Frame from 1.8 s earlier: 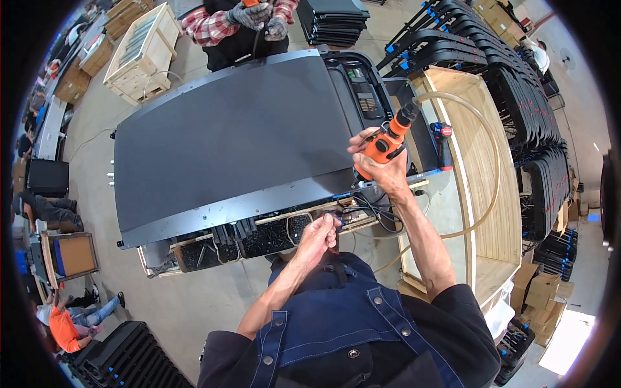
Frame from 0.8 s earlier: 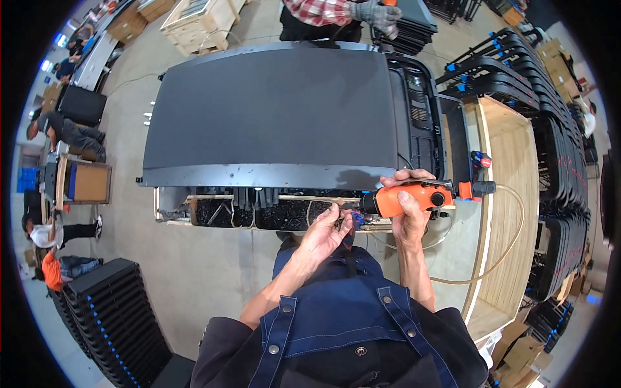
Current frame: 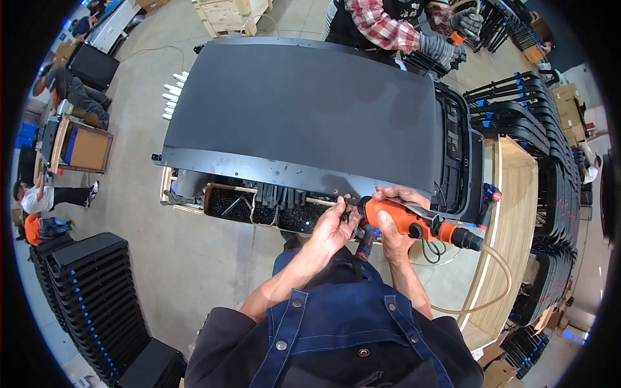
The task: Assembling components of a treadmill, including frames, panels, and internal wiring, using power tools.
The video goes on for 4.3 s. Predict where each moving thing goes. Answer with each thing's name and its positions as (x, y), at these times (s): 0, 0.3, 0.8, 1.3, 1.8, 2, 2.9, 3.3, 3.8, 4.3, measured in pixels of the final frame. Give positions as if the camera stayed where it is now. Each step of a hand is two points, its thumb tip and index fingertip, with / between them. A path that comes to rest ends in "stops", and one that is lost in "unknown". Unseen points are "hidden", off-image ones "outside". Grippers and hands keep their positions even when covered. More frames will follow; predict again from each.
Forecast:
orange pneumatic screwdriver: (403, 218) (383, 193) (374, 184) (369, 187) (341, 186) (307, 179) (248, 165) (241, 170) (223, 166) (162, 159)
handful of small black screws: (346, 210) (343, 205) (325, 209) (305, 213) (280, 207) (260, 197) (237, 196) (226, 196) (206, 194) (182, 168)
left hand: (338, 197)/(346, 197) (336, 192)/(344, 195) (329, 217)/(342, 227) (296, 206)/(305, 208) (274, 202)/(282, 202) (252, 188)/(263, 191) (232, 196)/(245, 201) (215, 193)/(227, 191) (198, 188)/(207, 185) (178, 163)/(183, 160)
right hand: (379, 212)/(403, 193) (349, 187)/(368, 166) (340, 182)/(354, 164) (343, 187)/(358, 159) (325, 180)/(337, 155) (282, 174)/(299, 149) (218, 166)/(222, 148) (210, 172)/(221, 141) (194, 165)/(205, 139) (139, 163)/(143, 140)

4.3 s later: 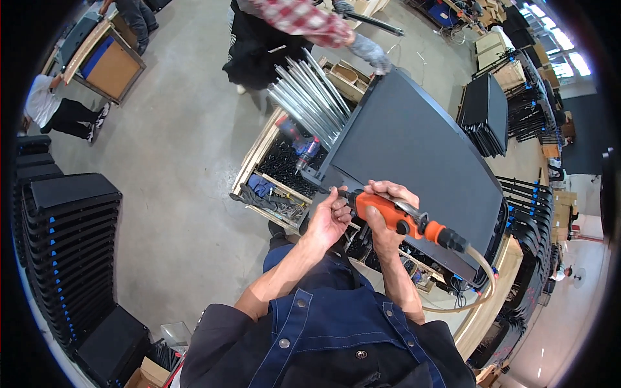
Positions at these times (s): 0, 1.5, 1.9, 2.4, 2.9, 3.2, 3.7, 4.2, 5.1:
orange pneumatic screwdriver: (390, 213) (448, 301) (463, 308) (455, 296) (454, 293) (485, 307) stops
left hand: (333, 188)/(343, 190) (367, 266)/(371, 263) (356, 247)/(355, 248) (352, 263)/(347, 262) (385, 283)/(378, 281) (446, 314)/(443, 313) (475, 319)/(477, 317) stops
right hand: (369, 208)/(394, 188) (435, 295)/(445, 295) (438, 305)/(439, 308) (435, 288)/(440, 287) (425, 291)/(429, 289) (449, 319)/(449, 314) (430, 322)/(427, 323) (414, 305)/(409, 310) (424, 309)/(418, 310)

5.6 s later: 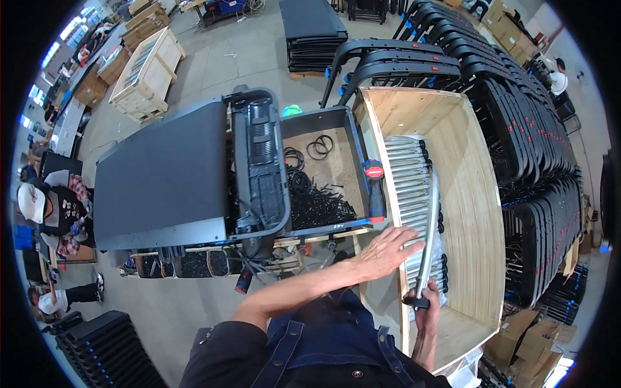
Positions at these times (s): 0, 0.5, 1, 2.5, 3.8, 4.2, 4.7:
steel roller with black pulley: (428, 242) (302, 279) (270, 243) (185, 166) (211, 235) (219, 237) (241, 226)
black rubber drive belt: hidden hidden (303, 184) (247, 110) (191, 105) (203, 103) (229, 94)
left hand: (407, 257)/(423, 246) (291, 293)/(297, 273) (267, 248)/(273, 241) (242, 120)/(233, 112) (221, 247)/(219, 247) (226, 248)/(227, 250) (247, 233)/(242, 234)
right hand: (426, 289)/(421, 282) (330, 206)/(329, 207) (308, 190)/(310, 188) (242, 129)/(248, 114) (192, 95)/(207, 101) (210, 97)/(228, 102) (240, 90)/(250, 98)

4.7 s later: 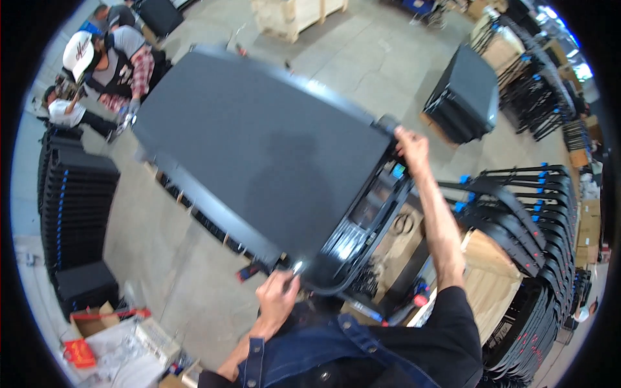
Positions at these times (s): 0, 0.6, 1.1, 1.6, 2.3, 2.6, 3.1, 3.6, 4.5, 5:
blue cordless drill with long bit: (419, 296) (419, 296) (419, 296) (419, 296) (419, 296) (419, 296) (420, 293) (419, 288) (350, 329) (371, 311)
long black bolt: hidden hidden (361, 268) (364, 292) (306, 266) (307, 264) hidden hidden hidden hidden
left hand: (296, 278)/(291, 275) (294, 268)/(285, 264) (295, 269)/(288, 262) (285, 264)/(291, 259) (290, 252)/(302, 260) (290, 258)/(300, 257) (291, 260)/(295, 256) (291, 263)/(295, 258) stops
right hand: (396, 129)/(396, 142) (412, 188)/(411, 188) (360, 269)/(359, 268) (369, 291)/(367, 288) (309, 278)/(311, 275) (309, 281)/(309, 272) (397, 307)/(412, 311) (404, 298)/(417, 302) (331, 335)/(345, 325) (356, 324)/(364, 314)

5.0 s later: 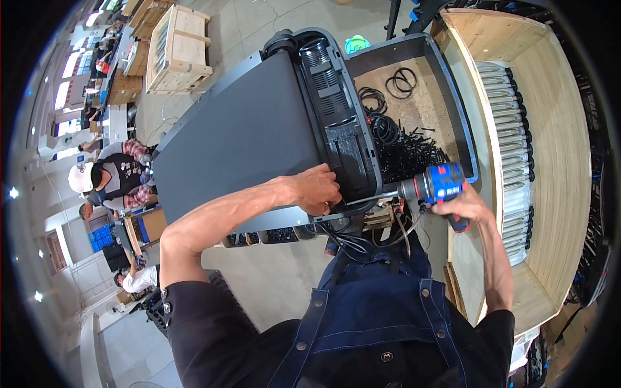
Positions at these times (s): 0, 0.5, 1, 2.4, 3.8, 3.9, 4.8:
blue cordless drill with long bit: (440, 185) (441, 197) (439, 177) (447, 167) (437, 180) (440, 179) (470, 178)
left hand: (324, 212)/(326, 206) (322, 200)/(324, 196) (322, 199)/(323, 194) (346, 181)/(351, 177) (323, 196)/(324, 189) stops
right hand: (435, 213)/(435, 195) (432, 222)/(431, 206) (432, 205)/(431, 189) (443, 193)/(441, 179) (430, 207)/(428, 188) (431, 206)/(429, 185) (458, 205)/(461, 181)

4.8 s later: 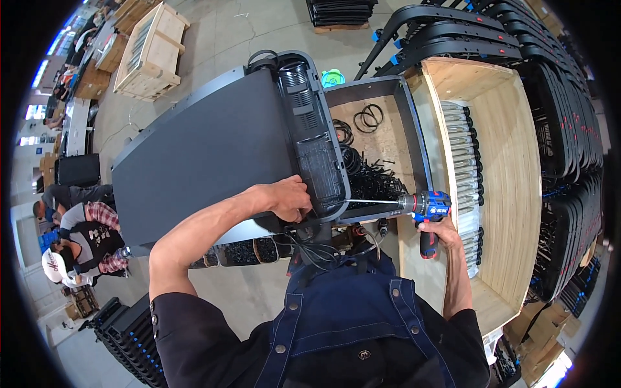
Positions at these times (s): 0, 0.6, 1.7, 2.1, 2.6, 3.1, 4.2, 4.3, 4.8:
blue cordless drill with long bit: (431, 206) (432, 199) (404, 229) (403, 212) (401, 214) (400, 207) (394, 197) (393, 197) (428, 195)
left hand: (297, 221)/(298, 216) (299, 217)/(300, 213) (290, 221)/(290, 216) (291, 221)/(291, 216) (293, 219)/(292, 216) (292, 221)/(296, 214) (237, 210)/(225, 197) (235, 212)/(222, 202) (233, 213)/(221, 204)
right hand: (419, 228)/(421, 208) (419, 211)/(421, 202) (394, 250)/(395, 235) (398, 236)/(398, 217) (395, 239)/(395, 213) (393, 230)/(392, 214) (390, 223)/(388, 210) (390, 223)/(387, 211) (418, 213)/(418, 197)

